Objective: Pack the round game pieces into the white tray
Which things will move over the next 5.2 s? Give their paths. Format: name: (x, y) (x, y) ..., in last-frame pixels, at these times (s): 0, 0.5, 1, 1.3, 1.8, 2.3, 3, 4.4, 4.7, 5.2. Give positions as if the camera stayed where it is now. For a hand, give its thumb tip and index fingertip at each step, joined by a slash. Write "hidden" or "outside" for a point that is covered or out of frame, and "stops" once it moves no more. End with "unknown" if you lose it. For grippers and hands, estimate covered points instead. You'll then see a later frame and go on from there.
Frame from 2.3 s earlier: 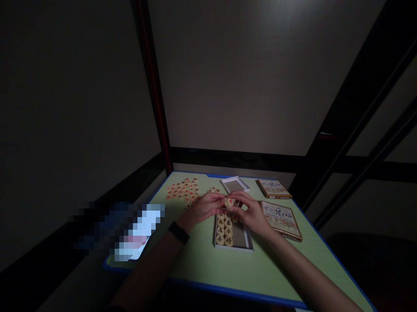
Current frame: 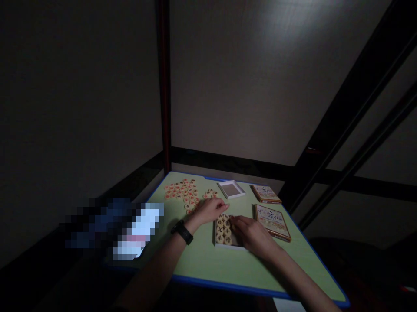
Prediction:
left hand: (228, 206)/(224, 212) (228, 208)/(224, 215) (228, 207)/(222, 216) (228, 208)/(222, 216) (223, 200)/(220, 208) (216, 196)/(214, 204) (188, 214)/(192, 206) (195, 210)/(194, 204) (193, 208)/(193, 203) (193, 208)/(193, 203)
right hand: (235, 228)/(228, 223) (235, 226)/(228, 224) (235, 230)/(230, 222) (235, 229)/(228, 220) (235, 229)/(229, 219) (239, 232)/(229, 220) (242, 220)/(237, 220) stops

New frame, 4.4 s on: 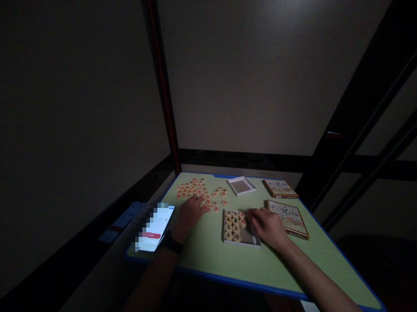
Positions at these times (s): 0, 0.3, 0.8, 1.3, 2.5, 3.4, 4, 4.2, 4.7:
round wooden game piece, red character: hidden hidden hidden hidden hidden hidden hidden (198, 189) (238, 200)
left hand: (205, 208)/(204, 203) (203, 206)/(203, 201) (203, 206)/(203, 201) (202, 205)/(203, 202) (206, 210)/(203, 207) (207, 210)/(205, 208) (207, 211)/(206, 206) (208, 211)/(206, 206) (224, 194)/(228, 198)
right hand: (252, 215)/(248, 217) (252, 215)/(248, 216) (253, 215)/(248, 214) (251, 213)/(245, 211) (215, 195)/(213, 197) (211, 195)/(207, 196) (200, 194)/(200, 193) (202, 190)/(201, 190) (241, 204)/(237, 196)

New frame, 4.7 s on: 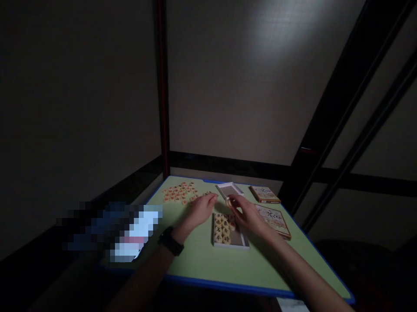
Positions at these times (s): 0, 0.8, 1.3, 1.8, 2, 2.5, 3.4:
round wooden game piece, red character: (229, 202) (232, 200) (228, 206) (226, 206) (225, 208) (239, 219) (239, 220)
round wooden game piece, red character: (214, 198) (222, 199) (222, 206) hidden hidden hidden (241, 225)
left hand: (215, 197)/(219, 201) (224, 201)/(223, 197) (226, 207)/(225, 200) (226, 206)/(220, 200) (226, 208)/(220, 203) (224, 200)/(217, 201) (221, 203)/(221, 205)
right hand: (231, 206)/(227, 198) (235, 204)/(230, 197) (228, 210)/(229, 203) (227, 214)/(226, 200) (228, 213)/(224, 205) (243, 225)/(239, 226) (246, 222)/(241, 221)

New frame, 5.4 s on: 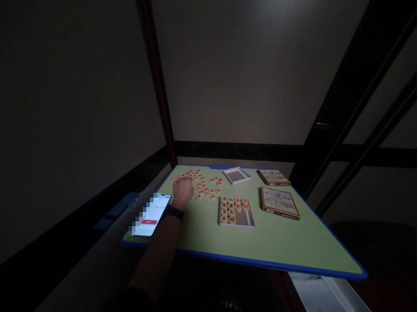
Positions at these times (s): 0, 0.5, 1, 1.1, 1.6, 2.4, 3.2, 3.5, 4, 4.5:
left hand: (188, 185)/(191, 183) (189, 185)/(192, 184) (198, 184)/(200, 179) (204, 185)/(205, 179) (205, 188)/(206, 183) unknown

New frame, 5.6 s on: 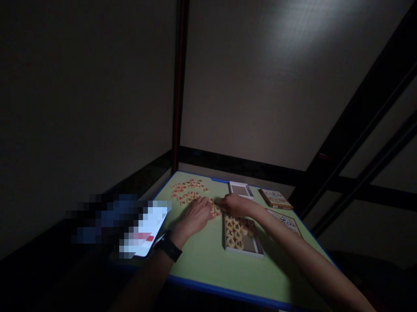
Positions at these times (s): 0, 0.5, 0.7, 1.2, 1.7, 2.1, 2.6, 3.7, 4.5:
round wooden game piece: (221, 204) (237, 211) (248, 232) (246, 241) (246, 241) (245, 236) hidden hidden (247, 237)
round wooden game piece, red character: hidden hidden (216, 212) (215, 213) (216, 214) (219, 213) (240, 224) (244, 240) (249, 245)
left hand: (211, 215)/(210, 213) (211, 214)/(211, 214) (212, 212)/(213, 212) (213, 214)/(214, 214) (215, 216)/(217, 215) (219, 214)/(223, 214) (247, 232)/(248, 215) (227, 213)/(228, 216) (196, 195)/(195, 197)
right hand: (227, 208)/(224, 211) (237, 217)/(234, 213) (247, 239)/(247, 235) (251, 247)/(246, 247) (257, 247)/(246, 243) (256, 242)/(247, 242) (245, 231)/(236, 220) (252, 245)/(244, 239) (253, 232)/(250, 233)

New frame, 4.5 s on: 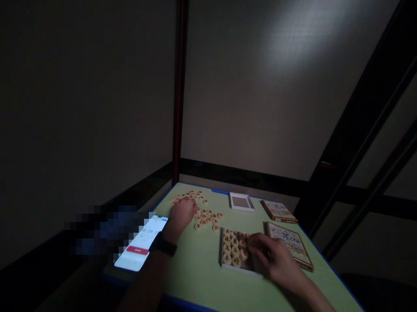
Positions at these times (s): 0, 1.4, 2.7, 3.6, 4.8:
round wooden game piece, red character: hidden (211, 219) (210, 219) (224, 219) (225, 221)
left hand: (194, 207)/(194, 209) (196, 207)/(198, 209) (205, 207)/(207, 211) (226, 208)/(223, 219) (227, 209)/(224, 222)
right hand: (251, 247)/(247, 248) (212, 218)/(213, 219) (216, 225)/(208, 222) (223, 221)/(224, 218) (223, 226)/(222, 221)

